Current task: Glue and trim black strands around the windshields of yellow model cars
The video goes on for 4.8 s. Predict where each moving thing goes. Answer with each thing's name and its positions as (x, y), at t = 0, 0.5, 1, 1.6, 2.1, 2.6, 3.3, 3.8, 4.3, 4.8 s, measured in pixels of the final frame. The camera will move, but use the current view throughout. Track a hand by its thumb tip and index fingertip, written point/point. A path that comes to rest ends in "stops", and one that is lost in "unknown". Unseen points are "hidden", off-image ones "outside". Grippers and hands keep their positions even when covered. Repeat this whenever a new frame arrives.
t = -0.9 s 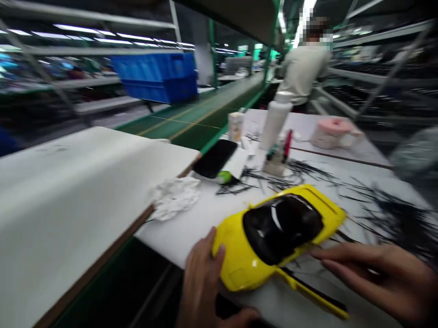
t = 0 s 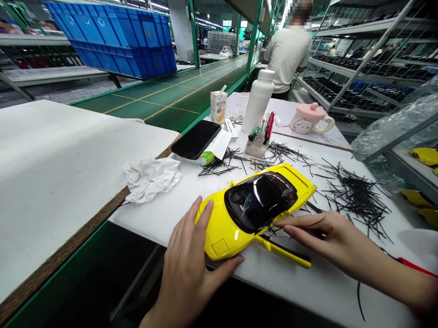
red-handled scissors: (404, 262) (404, 262) (404, 262) (404, 262) (404, 262) (404, 262) (404, 262) (383, 252) (437, 312) (421, 309)
long black strand: hidden hidden hidden hidden hidden (351, 242) (369, 245) (366, 276) (386, 282) (382, 284)
left hand: (237, 250)/(212, 204) (246, 222)/(258, 221) (261, 202)/(262, 203) (214, 223)/(210, 220) (243, 222)/(251, 221) (356, 211)/(315, 197) (374, 209)/(321, 203) (386, 243)/(339, 231) (411, 248)/(370, 234) (385, 252)/(352, 225)
right hand: (284, 230)/(268, 230) (293, 234)/(278, 232) (308, 245)/(288, 233) (285, 228)/(284, 237) (295, 223)/(294, 229) (329, 217)/(327, 219) (420, 230)/(376, 217) outside/(420, 261) outside outside

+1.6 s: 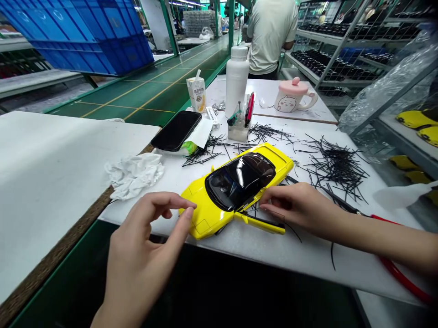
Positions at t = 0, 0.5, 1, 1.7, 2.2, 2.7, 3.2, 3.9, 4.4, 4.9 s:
red-handled scissors: (370, 218) (370, 218) (370, 218) (370, 218) (360, 215) (398, 257) (384, 256) (385, 258) (398, 231) (404, 207)
long black strand: hidden hidden (304, 206) (319, 206) (315, 233) (326, 234) (324, 236) (323, 240) (362, 256) (357, 250)
left hand: (189, 209)/(185, 206) (217, 204)/(220, 202) (305, 177)/(272, 170) (322, 173)/(280, 175) (334, 202)/(296, 198) (349, 202)/(318, 196) (331, 209)/(304, 191) (335, 215)/(300, 192) (383, 228)/(336, 204) (374, 225)/(346, 215)
right hand: (264, 205)/(265, 213) (270, 199)/(272, 205) (287, 187)/(290, 190) (365, 186)/(337, 182) (399, 242)/(387, 217) (407, 288)/(414, 236) (392, 284)/(394, 234) (389, 282)/(386, 235) (406, 256)/(401, 226) (360, 250)/(356, 257)

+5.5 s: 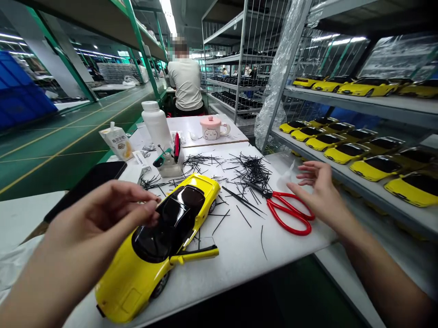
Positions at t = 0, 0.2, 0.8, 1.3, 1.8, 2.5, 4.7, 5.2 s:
long black strand: (160, 219) (143, 202) (173, 234) (172, 231) (155, 200) (153, 213) (169, 218) (166, 220)
left hand: (159, 202)/(145, 203) (153, 188)/(142, 188) (180, 216)/(147, 232) (181, 217)/(147, 230) (162, 189)/(131, 198) (163, 201)/(133, 206) (177, 198)/(144, 209) (175, 199)/(142, 212)
right hand: (284, 185)/(299, 169) (278, 183)/(287, 171) (194, 213)/(182, 214) (187, 209)/(185, 219) (201, 160)/(203, 158) (155, 149)/(165, 153) unknown

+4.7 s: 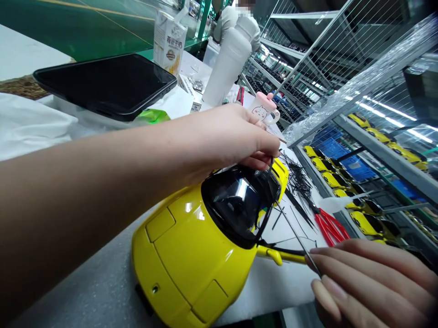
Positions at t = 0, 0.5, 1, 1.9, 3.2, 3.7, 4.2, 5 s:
long black strand: (268, 178) (269, 178) (264, 175) (264, 175) (267, 181) (266, 180) (263, 176) (291, 162)
thin metal pick: hidden hidden hidden (267, 80) (341, 256) (367, 234) (402, 204) hidden
left hand: (275, 156)/(260, 144) (276, 156)/(263, 147) (271, 161)/(248, 141) (268, 164)/(250, 144) (277, 158)/(260, 149) (277, 160)/(257, 144) (281, 160)/(248, 140) (300, 149)/(263, 133)

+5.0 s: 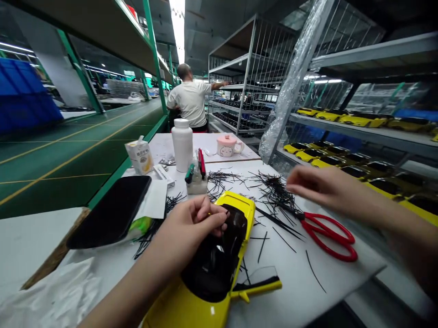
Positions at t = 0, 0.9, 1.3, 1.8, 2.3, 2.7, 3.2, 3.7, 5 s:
translucent glue bottle: hidden (318, 200) (317, 203) (317, 203) (324, 183) (286, 222) (284, 223) (286, 220) (349, 205)
long black strand: (224, 228) (243, 256) (245, 271) (250, 271) (257, 275) (259, 280) (258, 297) (265, 246) (331, 227)
left hand: (230, 213)/(199, 222) (249, 233)/(218, 241) (252, 241)/(220, 246) (241, 235)/(219, 264) (244, 249)/(235, 285) (250, 243)/(226, 274) (286, 264)/(229, 258) (280, 246)/(230, 248) (377, 219)/(327, 209)
right hand: (281, 191)/(286, 194) (308, 197)/(311, 196) unknown

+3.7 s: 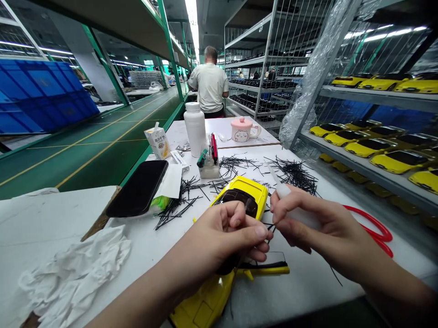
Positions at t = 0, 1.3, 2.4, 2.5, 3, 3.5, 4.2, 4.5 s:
translucent glue bottle: (296, 208) (384, 196) (341, 211) (342, 213) (348, 212) (422, 207) (322, 211) (370, 201)
long black strand: (268, 231) (352, 219) (292, 233) (292, 235) (325, 239) (280, 269) (289, 228) (290, 225)
left hand: (284, 233)/(233, 230) (423, 214)/(350, 199) (300, 232)/(301, 255) (298, 233)/(302, 260) (300, 237)/(304, 263) (280, 224)/(261, 235) (279, 230)/(258, 247) (276, 232)/(256, 249)
right hand: (271, 222)/(274, 231) (357, 204)/(351, 214) (320, 235)/(322, 239) (328, 235)/(324, 244) (326, 236)/(330, 243) (359, 203)/(347, 197) (285, 222)/(285, 204) (351, 206)/(325, 195)

